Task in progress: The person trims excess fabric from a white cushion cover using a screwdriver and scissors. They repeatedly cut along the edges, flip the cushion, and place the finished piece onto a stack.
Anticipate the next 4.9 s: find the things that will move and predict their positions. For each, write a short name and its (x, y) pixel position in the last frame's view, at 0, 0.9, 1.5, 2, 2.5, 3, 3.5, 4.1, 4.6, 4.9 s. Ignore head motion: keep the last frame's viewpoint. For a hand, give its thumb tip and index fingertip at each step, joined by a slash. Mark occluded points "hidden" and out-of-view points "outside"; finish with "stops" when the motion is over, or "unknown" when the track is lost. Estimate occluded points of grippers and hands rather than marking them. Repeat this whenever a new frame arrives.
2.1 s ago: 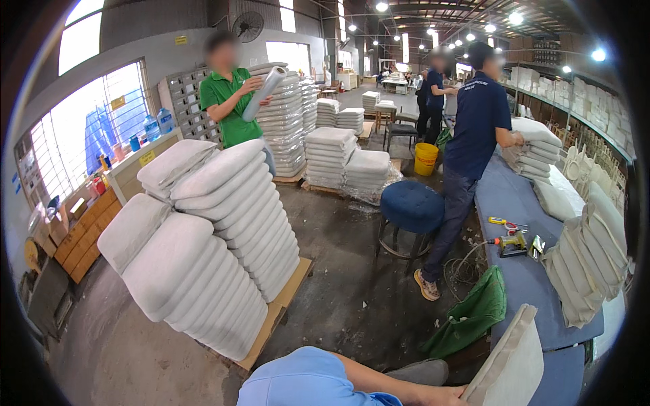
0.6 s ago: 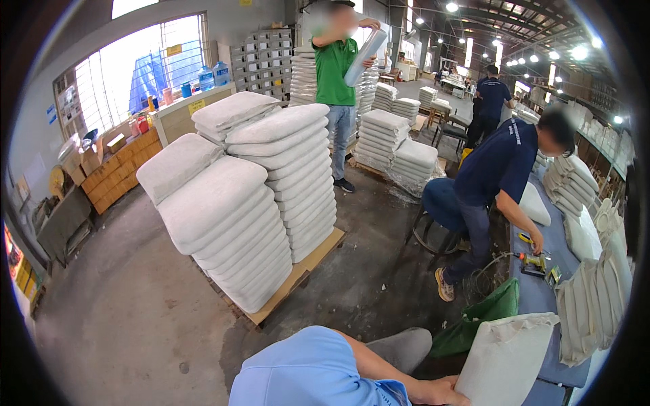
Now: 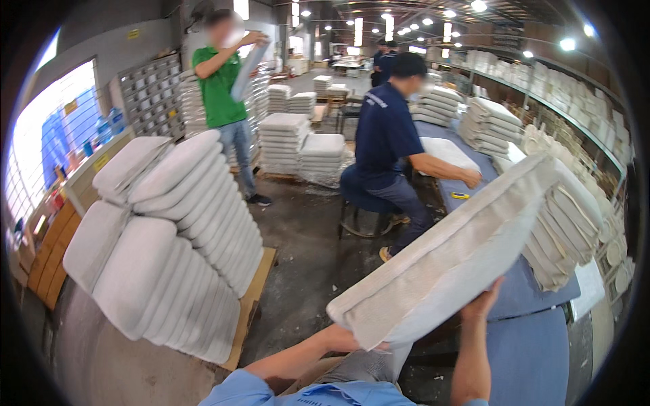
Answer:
white seat cushion with trimmed cover: (447, 259) (323, 212) (134, 204) (112, 250) (122, 253) (160, 224) stops
white seat cushion with loose fabric edge: (577, 191) (577, 191) (577, 191) (577, 191) (577, 191) (577, 191) (577, 191) (583, 199) (586, 208) (589, 214)
left hand: (385, 352)/(388, 327) (307, 284)/(312, 270) (168, 277)/(159, 253) (124, 278)/(121, 272) (126, 278)/(133, 275) (187, 267)/(195, 273) (517, 245)/(513, 252) (557, 165)/(547, 169) (564, 176)/(562, 181) (571, 201)/(565, 200)
right hand: (504, 278)/(484, 265) (413, 242)/(395, 233) (282, 195)/(268, 187) (344, 234)/(334, 237) (373, 251)/(364, 256) (436, 316)/(430, 317) (528, 331)/(527, 332) (516, 337)/(516, 339) (515, 336)/(515, 339) (522, 334)/(519, 338)

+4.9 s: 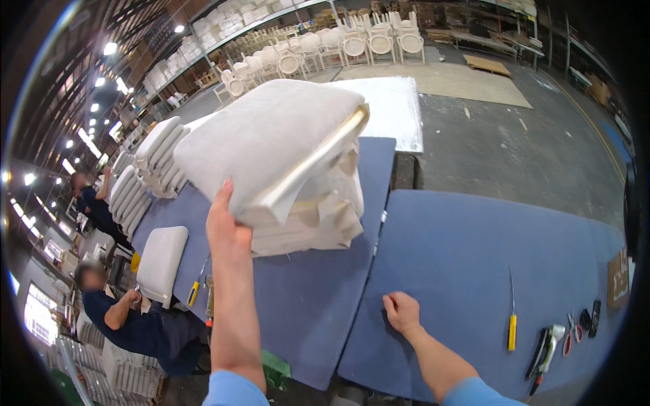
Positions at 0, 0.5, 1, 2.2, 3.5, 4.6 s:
white seat cushion with loose fabric edge: (269, 144) (376, 359) (427, 320) (424, 323) (442, 322) (445, 321)
red and white scissors: (572, 333) (572, 333) (572, 333) (568, 333) outside outside
left hand: (228, 182)/(232, 177) outside/(300, 404) (359, 373)/(355, 356) (373, 391)/(350, 366) (373, 398)/(363, 399) (372, 400)/(368, 401)
right hand: (386, 297)/(390, 299) (477, 365)/(455, 360) (488, 378)/(487, 374) (567, 338)/(570, 340) outside outside/(403, 404)

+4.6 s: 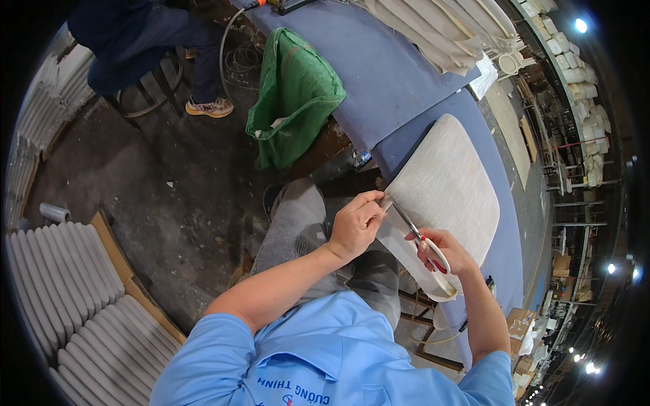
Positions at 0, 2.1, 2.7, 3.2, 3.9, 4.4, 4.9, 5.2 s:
right hand: (416, 243)/(407, 242) (411, 244)/(411, 239) (410, 247)/(412, 241) (409, 248)/(414, 243) (408, 245)/(410, 246) (413, 256)/(412, 253) (411, 250)/(409, 251) (410, 248)/(408, 249)

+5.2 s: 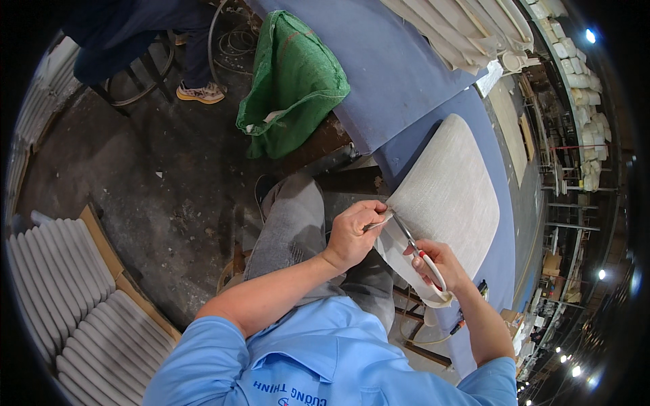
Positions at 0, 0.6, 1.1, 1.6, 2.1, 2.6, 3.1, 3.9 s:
left hand: (385, 223)/(382, 218) (385, 223)/(383, 220) (385, 222)/(383, 220) (382, 223)/(382, 221) (380, 225)/(378, 223) (379, 223)/(378, 223) (378, 214)/(377, 211) (377, 210)/(377, 210)

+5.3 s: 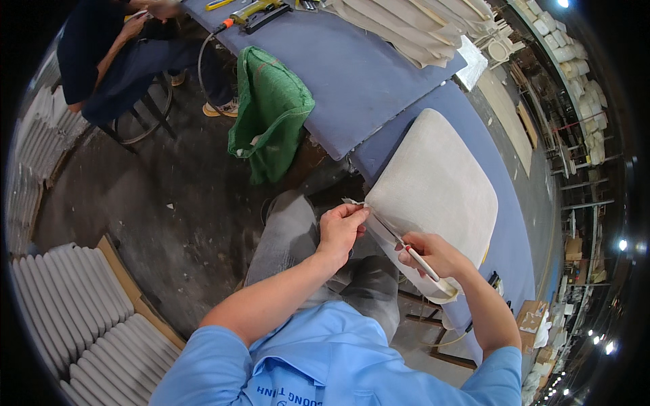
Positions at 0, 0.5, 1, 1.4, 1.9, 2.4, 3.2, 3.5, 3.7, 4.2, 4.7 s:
red and white scissors: (407, 248) (413, 247) (411, 244) (408, 241) (408, 243) (407, 243) (406, 238) (406, 239) (405, 238) (454, 257) (470, 215)
left hand: (367, 210)/(368, 210) (370, 210)/(370, 212) (370, 207)/(374, 209) (370, 208)/(375, 207) (369, 210)/(374, 206) (369, 212)/(372, 210) (371, 215)/(373, 214) (371, 216)/(374, 215) (372, 222)/(374, 223) (346, 276)/(347, 272) (345, 300)/(339, 300)
right hand: (396, 255)/(402, 255) (402, 254)/(403, 254) (400, 250)/(406, 254) (397, 251)/(404, 246) (396, 254)/(401, 243) (394, 251)/(403, 244) (394, 248)/(407, 243) (393, 249)/(409, 243) (394, 250)/(408, 240) (434, 265)/(441, 247) (460, 220)/(461, 214)

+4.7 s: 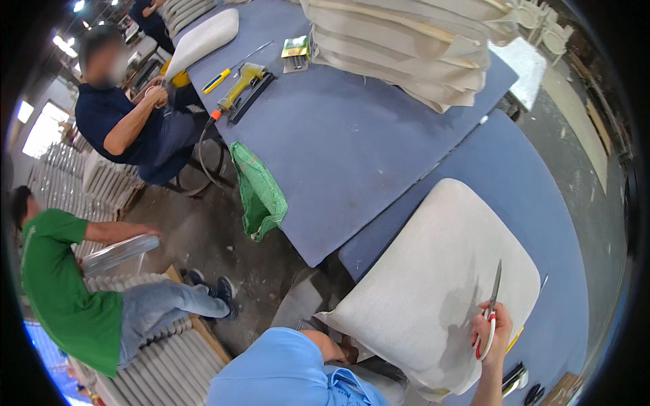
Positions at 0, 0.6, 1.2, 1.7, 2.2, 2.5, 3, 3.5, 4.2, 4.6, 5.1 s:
white seat cushion with loose fabric edge: (442, 284) (442, 284) (440, 280) (456, 277) (456, 276) (462, 278) (471, 261) (489, 267) stops
red and white scissors: (491, 313) (493, 313) (504, 346) (516, 335) (534, 345) (510, 351) (523, 327) (531, 343) (369, 343) (362, 331) (359, 327)
left hand: (360, 360)/(359, 358) (379, 346)/(376, 343) (353, 361)/(357, 359) (372, 267)/(377, 259) (317, 285)/(323, 270) (362, 293)/(362, 288) (381, 258)/(374, 263) (386, 263)/(378, 266) (369, 281)/(360, 288) stops
right hand: (474, 318)/(482, 309) (483, 315)/(485, 308) (495, 342)/(502, 344) (512, 325)/(517, 325) (529, 335)/(538, 332) (505, 345)/(514, 344) (512, 319)/(526, 319) (532, 331)/(540, 324) (376, 342)/(350, 341) (363, 329)/(343, 327) (356, 325)/(343, 328)

